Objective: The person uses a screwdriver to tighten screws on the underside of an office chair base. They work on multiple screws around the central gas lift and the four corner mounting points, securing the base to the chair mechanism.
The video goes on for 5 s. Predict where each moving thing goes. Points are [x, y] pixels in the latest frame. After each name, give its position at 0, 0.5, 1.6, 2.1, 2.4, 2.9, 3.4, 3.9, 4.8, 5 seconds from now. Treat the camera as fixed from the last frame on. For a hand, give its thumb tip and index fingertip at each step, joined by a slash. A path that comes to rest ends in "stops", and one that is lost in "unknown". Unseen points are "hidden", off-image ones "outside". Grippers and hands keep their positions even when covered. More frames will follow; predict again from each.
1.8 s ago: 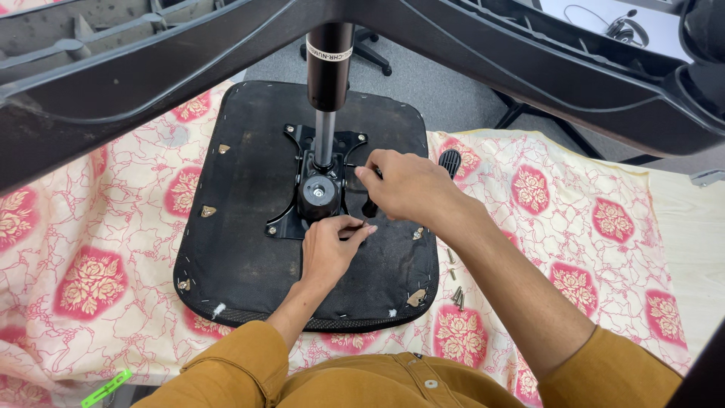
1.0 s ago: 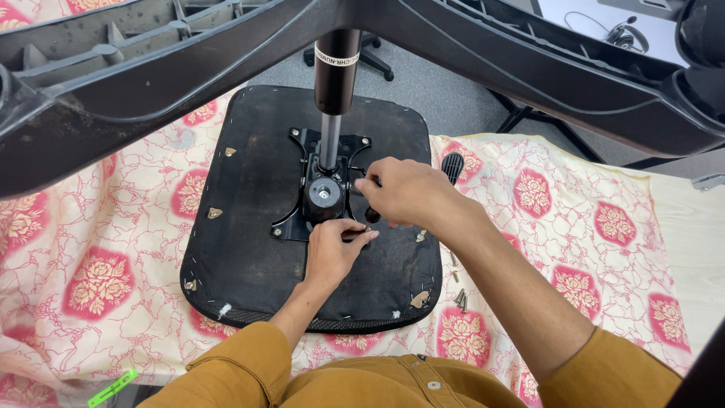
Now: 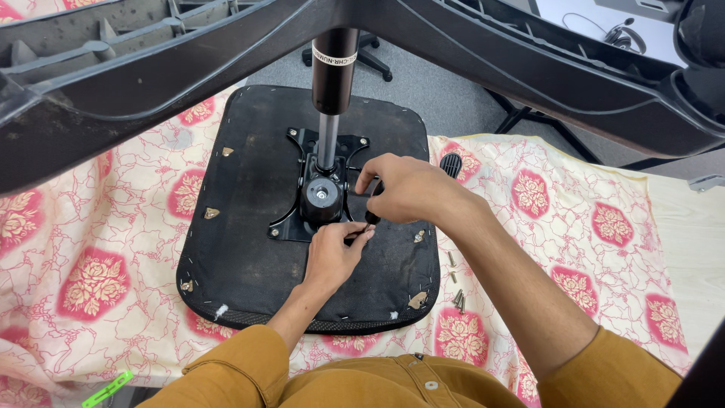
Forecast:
right hand: [379, 205]/[366, 192] [383, 195]/[370, 190] [364, 193]/[366, 185] [370, 168]/[387, 178] [374, 185]/[376, 168] [365, 171]/[381, 184] [395, 205]/[372, 190] [370, 172]/[391, 190] [384, 188]/[387, 190] [396, 206]/[380, 192]

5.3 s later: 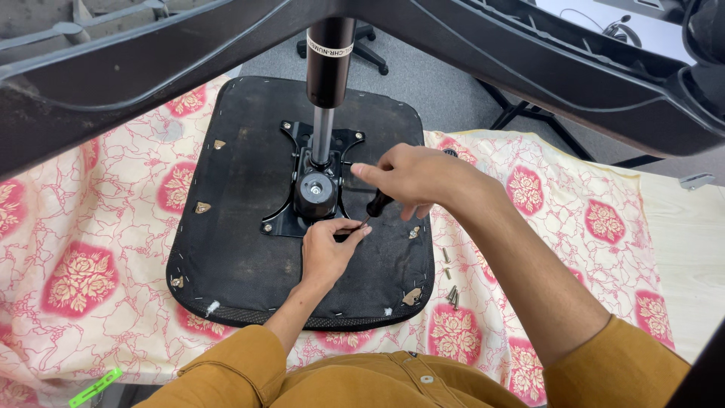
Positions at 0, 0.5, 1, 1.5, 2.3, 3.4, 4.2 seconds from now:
black-handled screwdriver: [377, 203] [378, 206] [371, 199] [367, 203] stops
right hand: [359, 172]/[387, 176] [394, 196]/[374, 177] [368, 170]/[372, 174] [349, 166]/[363, 172] [365, 191]/[352, 185] [360, 196]/[345, 184] [367, 186]/[367, 190]

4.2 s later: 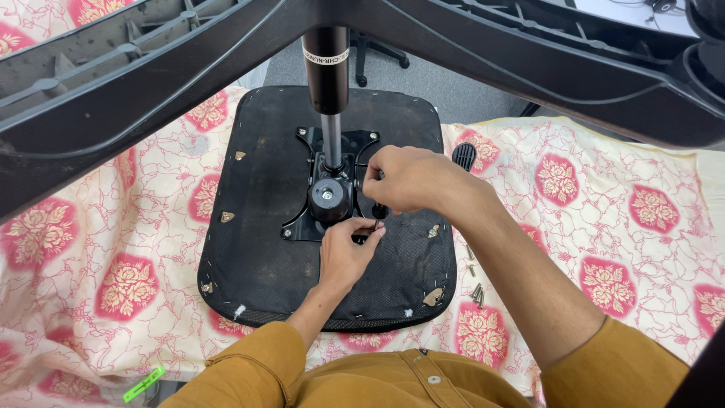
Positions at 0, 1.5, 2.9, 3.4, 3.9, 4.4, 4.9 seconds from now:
right hand: [379, 187]/[381, 190] [375, 193]/[375, 197] [362, 170]/[378, 175] [378, 184]/[369, 172] [366, 155]/[363, 169] [376, 179]/[372, 185] [370, 172]/[376, 177]

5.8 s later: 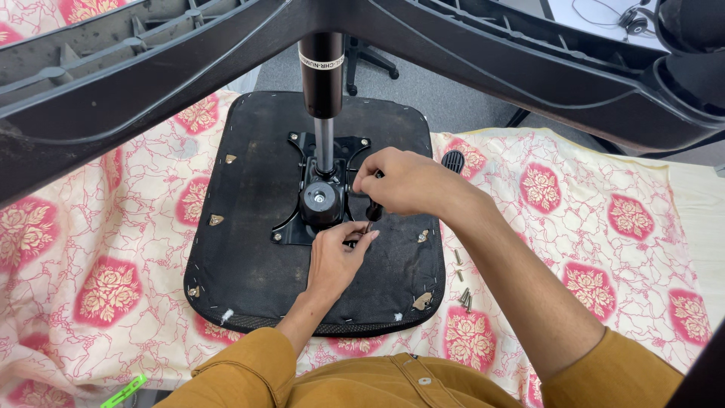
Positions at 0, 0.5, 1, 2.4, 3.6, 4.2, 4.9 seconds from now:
black-handled screwdriver: [374, 210] [375, 206] [372, 205] [384, 210] [396, 222] [379, 201] [371, 214]
right hand: [372, 185]/[366, 190] [363, 171]/[371, 179] [350, 176]/[370, 177] [392, 197]/[374, 181] [392, 203]/[395, 199] [368, 181]/[374, 175] [340, 156]/[365, 209]

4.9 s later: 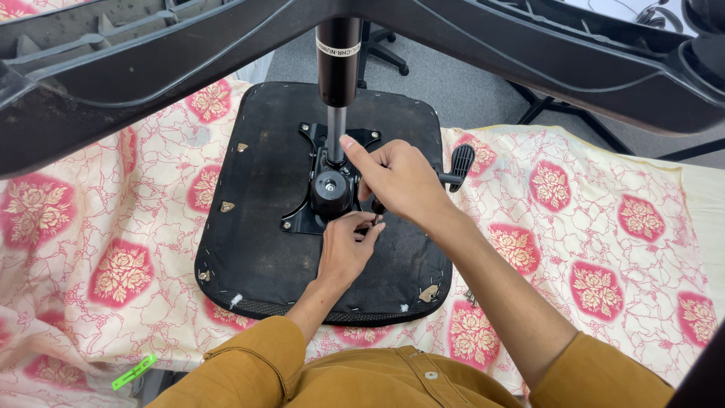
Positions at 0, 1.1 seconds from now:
black-handled screwdriver: [378, 204] [382, 187]
right hand: [350, 145]/[372, 199] [401, 127]/[379, 150]

